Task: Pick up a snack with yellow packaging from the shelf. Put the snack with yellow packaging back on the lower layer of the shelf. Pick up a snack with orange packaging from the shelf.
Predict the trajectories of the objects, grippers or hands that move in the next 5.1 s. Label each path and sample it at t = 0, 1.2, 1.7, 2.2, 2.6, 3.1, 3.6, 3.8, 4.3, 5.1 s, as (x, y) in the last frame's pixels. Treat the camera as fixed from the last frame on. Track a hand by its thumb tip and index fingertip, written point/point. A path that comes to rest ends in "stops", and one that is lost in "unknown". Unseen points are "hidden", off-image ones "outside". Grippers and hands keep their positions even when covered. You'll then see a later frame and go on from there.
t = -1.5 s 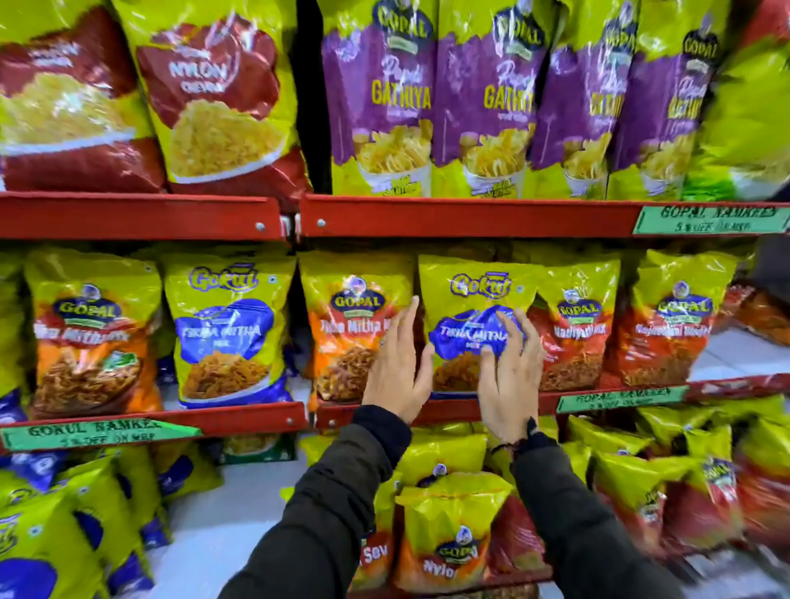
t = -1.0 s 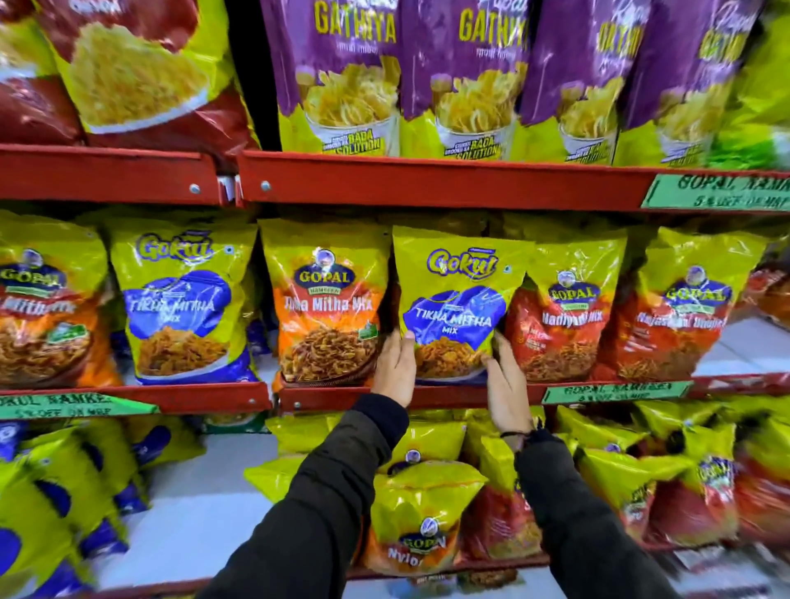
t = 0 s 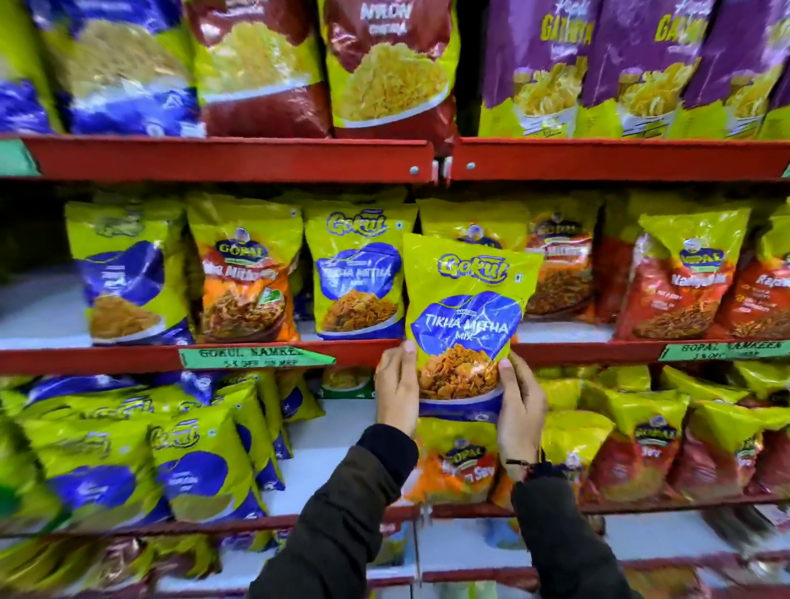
yellow and blue Gokul Tikha Mitha Mix packet: (465, 326) (343, 443) (352, 455) stops
orange Gopal Tikha Mitha Mix packet: (244, 272) (244, 272) (244, 272) (255, 267) (240, 258) (338, 307) (411, 327) (407, 311) (412, 312) (583, 271)
left hand: (410, 347)/(419, 354) (318, 463)/(319, 455) (285, 417)/(300, 404) (213, 271)/(205, 269) (192, 257)/(210, 258) (287, 326)/(293, 316) (356, 335)/(352, 329) (342, 331)/(343, 330) (348, 326)/(346, 323) (542, 279)/(538, 275)
right hand: (503, 361)/(499, 350) (360, 470)/(371, 454) (332, 410)/(328, 400) (283, 290)/(300, 278) (259, 272)/(279, 263) (381, 330)/(390, 318) (469, 346)/(469, 342) (478, 337)/(478, 330) (477, 341)/(477, 332) (655, 290)/(661, 283)

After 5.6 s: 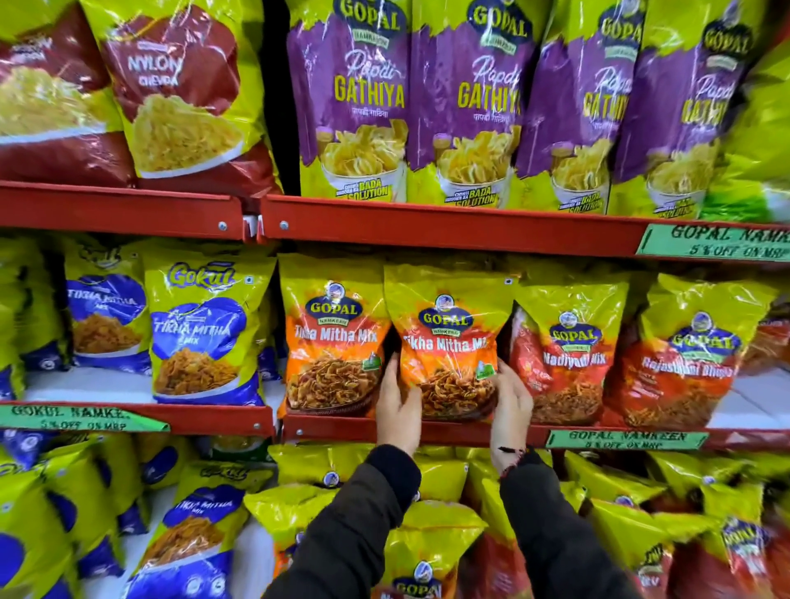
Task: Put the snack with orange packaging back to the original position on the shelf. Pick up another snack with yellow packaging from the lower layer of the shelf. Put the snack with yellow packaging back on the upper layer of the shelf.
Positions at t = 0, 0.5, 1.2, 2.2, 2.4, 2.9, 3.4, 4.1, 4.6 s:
yellow and blue Gokul Tikha Mitha Mix packet: (197, 529) (197, 529) (197, 529) (189, 529) (159, 546) (15, 464) (22, 289) (54, 325) (82, 323)
left hand: (414, 383)/(399, 356) (403, 399)/(390, 366) (176, 502)/(188, 472) (138, 535)/(156, 538) (98, 569)/(110, 568) outside outside outside outside/(3, 247)
right hand: (490, 372)/(488, 359) (478, 402)/(499, 377) (212, 513)/(231, 470) (212, 536)/(218, 533) (189, 559)/(200, 548) (73, 488)/(86, 479) (72, 323)/(58, 317) (114, 300)/(126, 299) (124, 263)/(138, 260)

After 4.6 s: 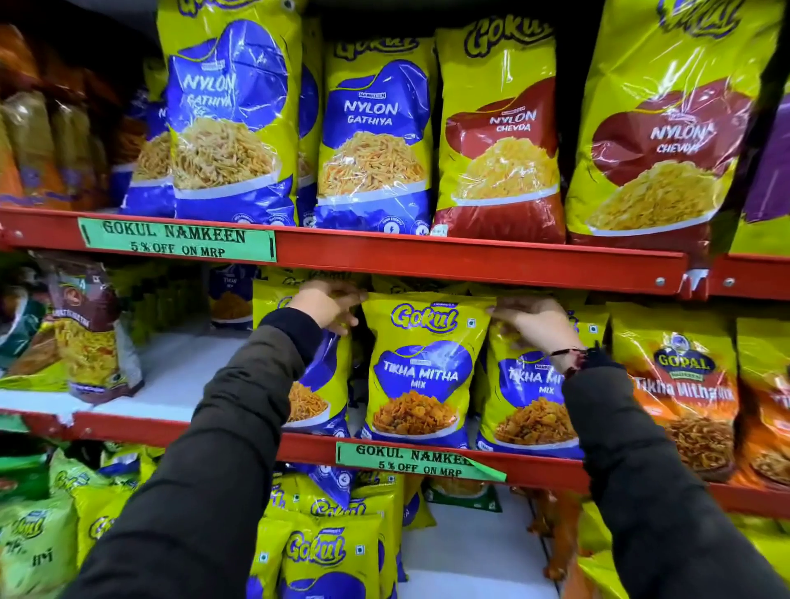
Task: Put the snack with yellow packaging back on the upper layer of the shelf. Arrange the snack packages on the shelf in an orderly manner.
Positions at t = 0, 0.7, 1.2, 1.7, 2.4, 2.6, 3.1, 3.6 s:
yellow and blue Gokul Tikha Mitha Mix packet: (422, 368) (417, 367) (390, 364) stops
orange Gopal Tikha Mitha Mix packet: (767, 401) (767, 401) (767, 401) (767, 401) outside (789, 406) (789, 405) outside
left hand: (362, 298)/(360, 293) (358, 299)/(334, 302) (502, 319)/(480, 303) (765, 380)/(731, 349) outside/(775, 332) (759, 330)/(716, 324) (750, 329)/(722, 318) (780, 339)/(735, 327)
right hand: (489, 312)/(493, 309) (485, 309)/(488, 312) (589, 322)/(591, 317) outside outside outside outside outside

